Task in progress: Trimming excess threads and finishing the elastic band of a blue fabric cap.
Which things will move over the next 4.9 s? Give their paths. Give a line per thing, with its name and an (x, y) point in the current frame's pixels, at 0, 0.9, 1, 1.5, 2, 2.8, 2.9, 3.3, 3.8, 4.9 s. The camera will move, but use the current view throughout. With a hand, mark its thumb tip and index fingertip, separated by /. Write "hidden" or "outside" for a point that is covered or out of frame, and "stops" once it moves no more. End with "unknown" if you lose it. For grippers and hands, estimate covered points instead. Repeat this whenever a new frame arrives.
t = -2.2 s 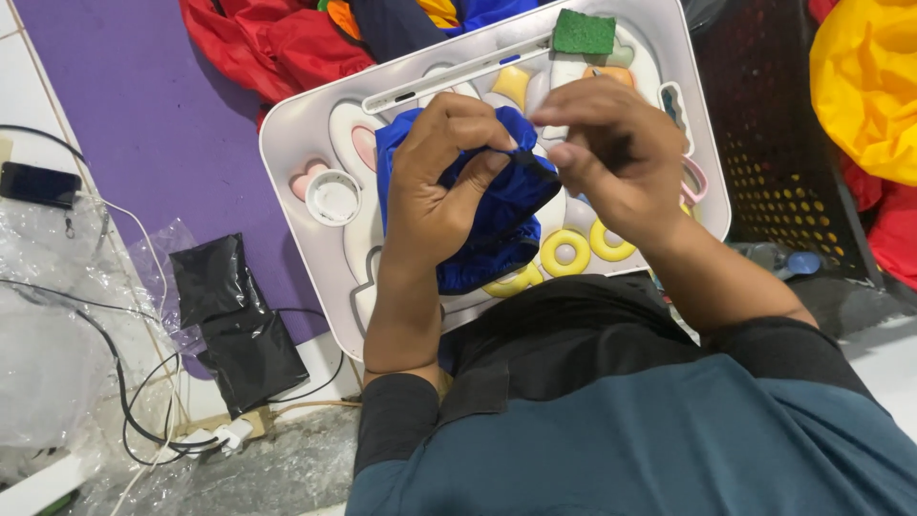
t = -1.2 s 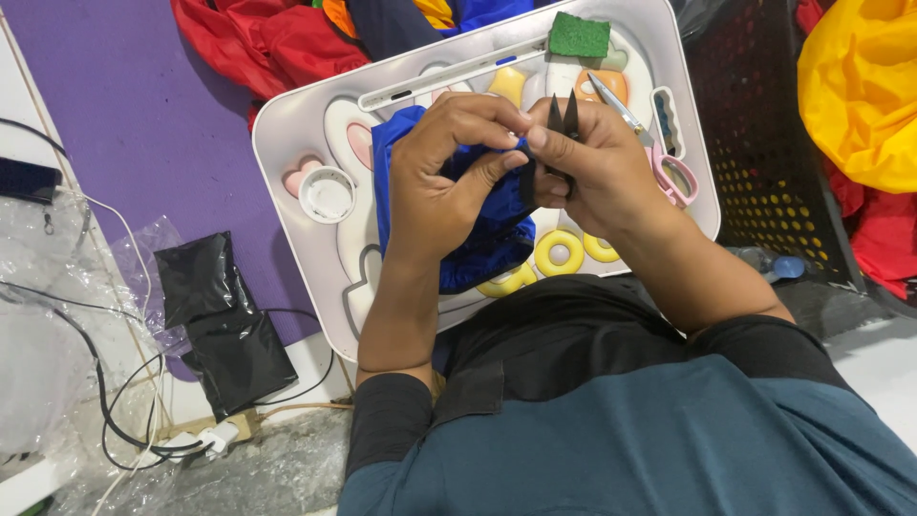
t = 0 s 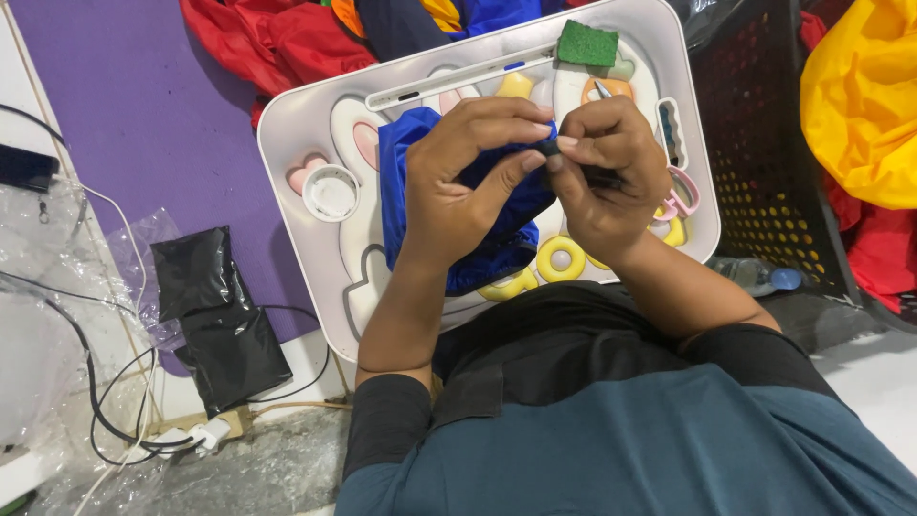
blue fabric cap with black elastic band: (487, 215) (485, 217) (481, 216) (466, 217) (468, 219) (480, 222) stops
black thread snips: (599, 175) (575, 162) (574, 147) (573, 135) (549, 152) (539, 156) (539, 152) (564, 126) (575, 137) (556, 157)
left hand: (547, 161)/(542, 139) (516, 132)/(502, 137) (499, 126)/(483, 132) (496, 131)/(468, 130) (504, 129)/(480, 137) (495, 125)/(484, 147) (494, 127)/(488, 148) (518, 146)/(502, 149) (508, 151)/(513, 143) (510, 163)/(508, 155)
right hand: (550, 157)/(572, 154) (534, 147)/(523, 128) (543, 153)/(540, 107) (552, 157)/(582, 108) (528, 172)/(549, 124) (519, 173)/(526, 129) (522, 171)/(533, 124) (563, 144)/(551, 104) (537, 152)/(536, 145) (546, 168)/(562, 141)

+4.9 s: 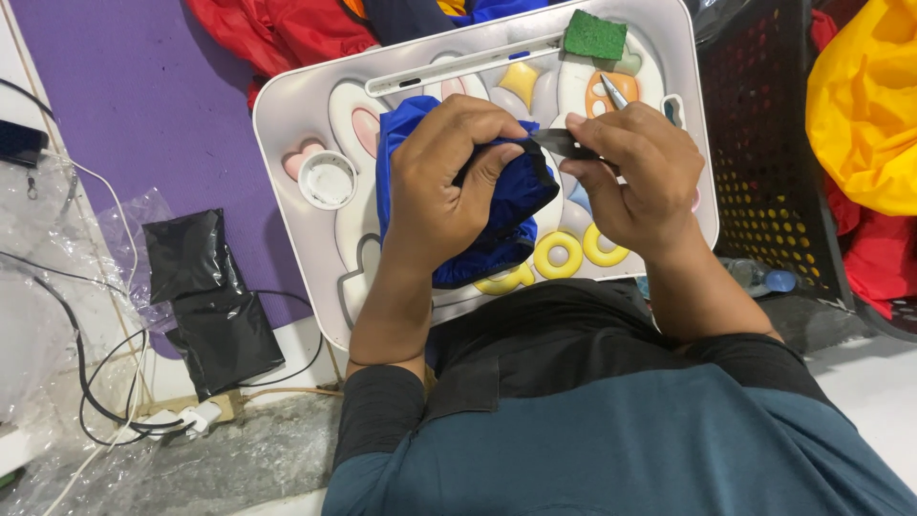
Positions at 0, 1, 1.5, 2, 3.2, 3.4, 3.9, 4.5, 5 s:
blue fabric cap with black elastic band: (490, 208) (482, 196) (474, 219) (485, 195) (502, 163) (516, 157) (496, 91) (484, 66) (473, 73)
black thread snips: (567, 145) (603, 190) hidden hidden hidden hidden hidden hidden hidden
left hand: (522, 148)/(521, 140) (497, 128)/(493, 116) (537, 167)/(532, 154) (442, 116)/(452, 123) (486, 108)/(501, 102) (520, 110)/(516, 86) (469, 91)/(531, 88) (358, 119)/(406, 80) (383, 111)/(424, 79)
right hand: (556, 155)/(575, 128) (599, 200)/(613, 182) (540, 153)/(545, 133) (579, 77)/(581, 89) (553, 122)/outside (551, 82)/(573, 42) (594, 53)/(603, 10) (626, 18)/(644, 9) (531, 108)/(505, 128)

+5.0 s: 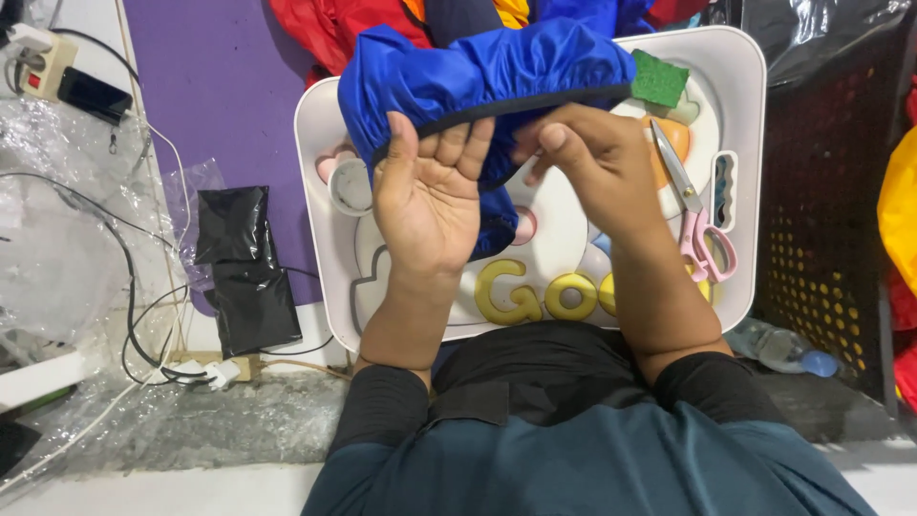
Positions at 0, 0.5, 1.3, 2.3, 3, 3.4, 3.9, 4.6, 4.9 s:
blue fabric cap with black elastic band: (480, 89) (497, 91) (514, 100) (494, 119) (527, 118) (554, 115) (538, 115) stops
left hand: (390, 119)/(430, 92) (377, 127)/(459, 109) (359, 144)/(419, 105) (409, 141)/(467, 120) (400, 136)/(459, 113) (396, 146)/(458, 123) (391, 150)/(446, 123) (383, 161)/(424, 119) (385, 156)/(438, 117)
right hand: (535, 128)/(513, 145) (638, 70)/(641, 105) (698, 51)/(689, 79) (499, 157)/(514, 182) (545, 106)/(541, 150) (603, 86)/(580, 144) (609, 82)/(582, 144) (623, 85)/(587, 127) (628, 93)/(611, 118)

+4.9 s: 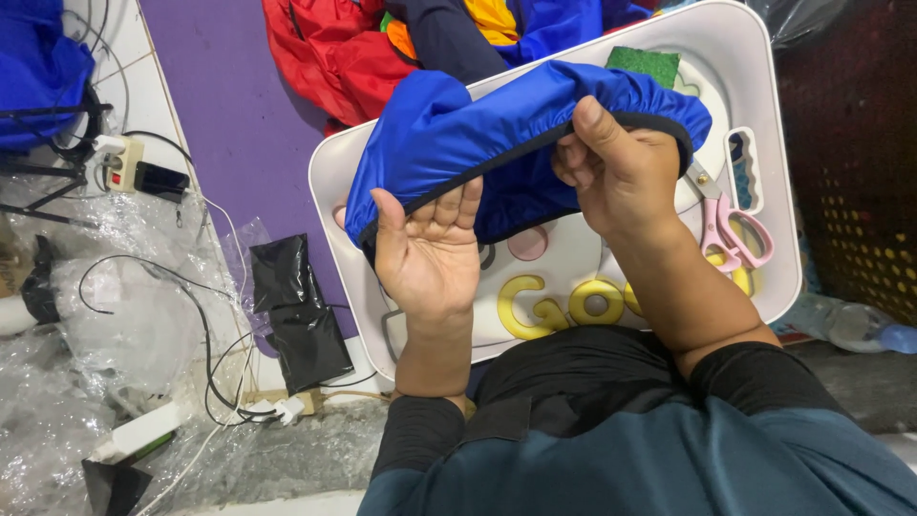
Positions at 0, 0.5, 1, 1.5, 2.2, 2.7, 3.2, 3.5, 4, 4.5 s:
blue fabric cap with black elastic band: (504, 140) (495, 150) (487, 158) (475, 154) (469, 153) (471, 154) (471, 152) (446, 148) (451, 143) (460, 143)
left hand: (373, 200)/(414, 158) (414, 196)/(455, 155) (371, 206)/(403, 163) (378, 203)/(417, 159) (386, 196)/(432, 157) (415, 194)/(454, 148) (402, 175)/(458, 146) (378, 171)/(430, 132) (401, 180)/(442, 134) (449, 181)/(497, 182)
right hand: (592, 104)/(581, 130) (499, 185)/(509, 207) (546, 134)/(552, 160) (572, 111)/(573, 145) (571, 107)/(564, 140) (553, 128)/(532, 157) (517, 146)/(512, 167) (518, 115)/(512, 138) (540, 125)/(534, 140) (502, 171)/(504, 151)

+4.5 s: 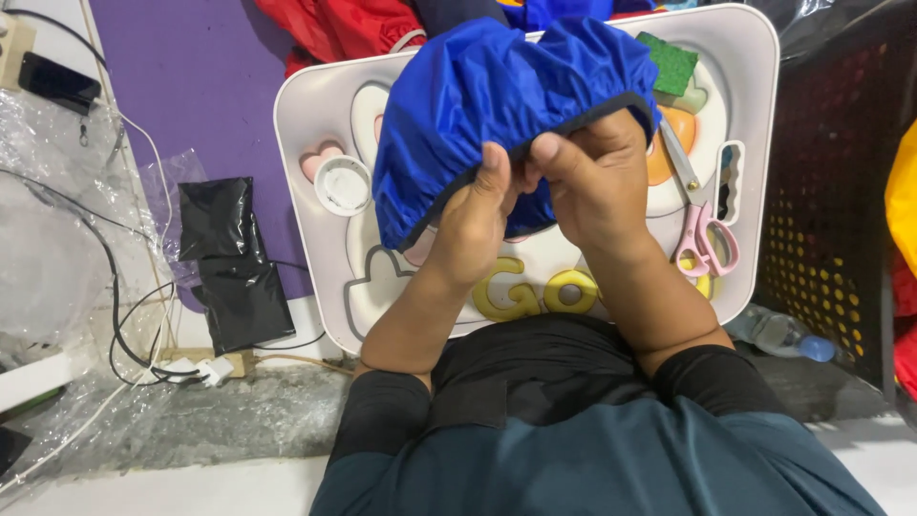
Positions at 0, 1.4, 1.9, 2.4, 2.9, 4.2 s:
blue fabric cap with black elastic band: (504, 107) (546, 106) (550, 113) (546, 115) (543, 118) (572, 125)
left hand: (491, 151)/(540, 160) (537, 167)/(518, 149) (538, 161)/(522, 145) (550, 147)/(535, 113) (539, 139)/(534, 115) (487, 147)/(475, 117)
right hand: (542, 148)/(549, 125) (557, 145)/(551, 148) (584, 126)/(568, 128) (589, 120)/(566, 138) (569, 127)/(565, 135) (539, 153)/(515, 159)

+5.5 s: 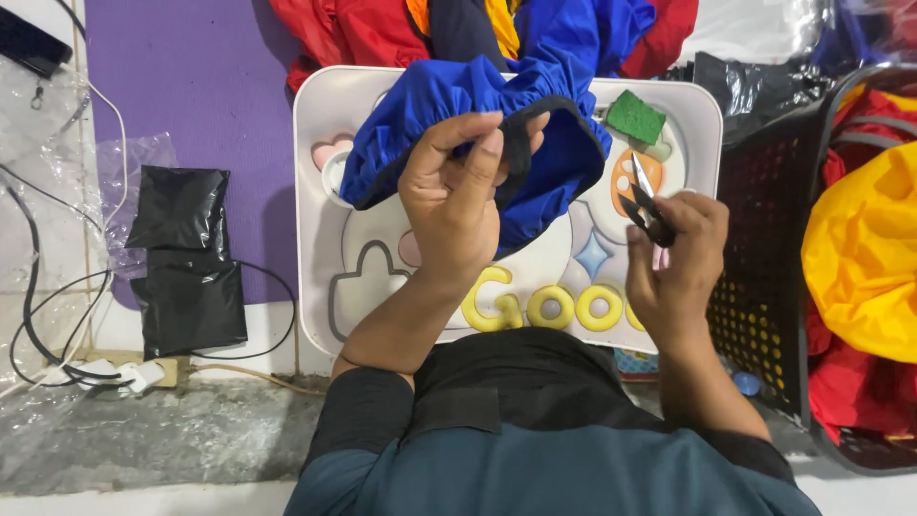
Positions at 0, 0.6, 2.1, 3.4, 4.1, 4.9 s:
blue fabric cap with black elastic band: (480, 136) (460, 124) (483, 119) (501, 123) (502, 125) (505, 136)
black thread snips: (646, 216) (538, 153) (539, 153) (545, 158) (546, 161) (592, 161)
left hand: (504, 137)/(501, 109) (486, 147)/(472, 128) (487, 150)/(470, 141) (499, 151)/(482, 142) (498, 155)/(481, 146) (478, 147)/(455, 135)
right hand: (634, 226)/(658, 200) (522, 160)/(550, 127) (519, 161)/(548, 117) (532, 162)/(548, 136) (534, 168)/(550, 139) (569, 170)/(603, 132)

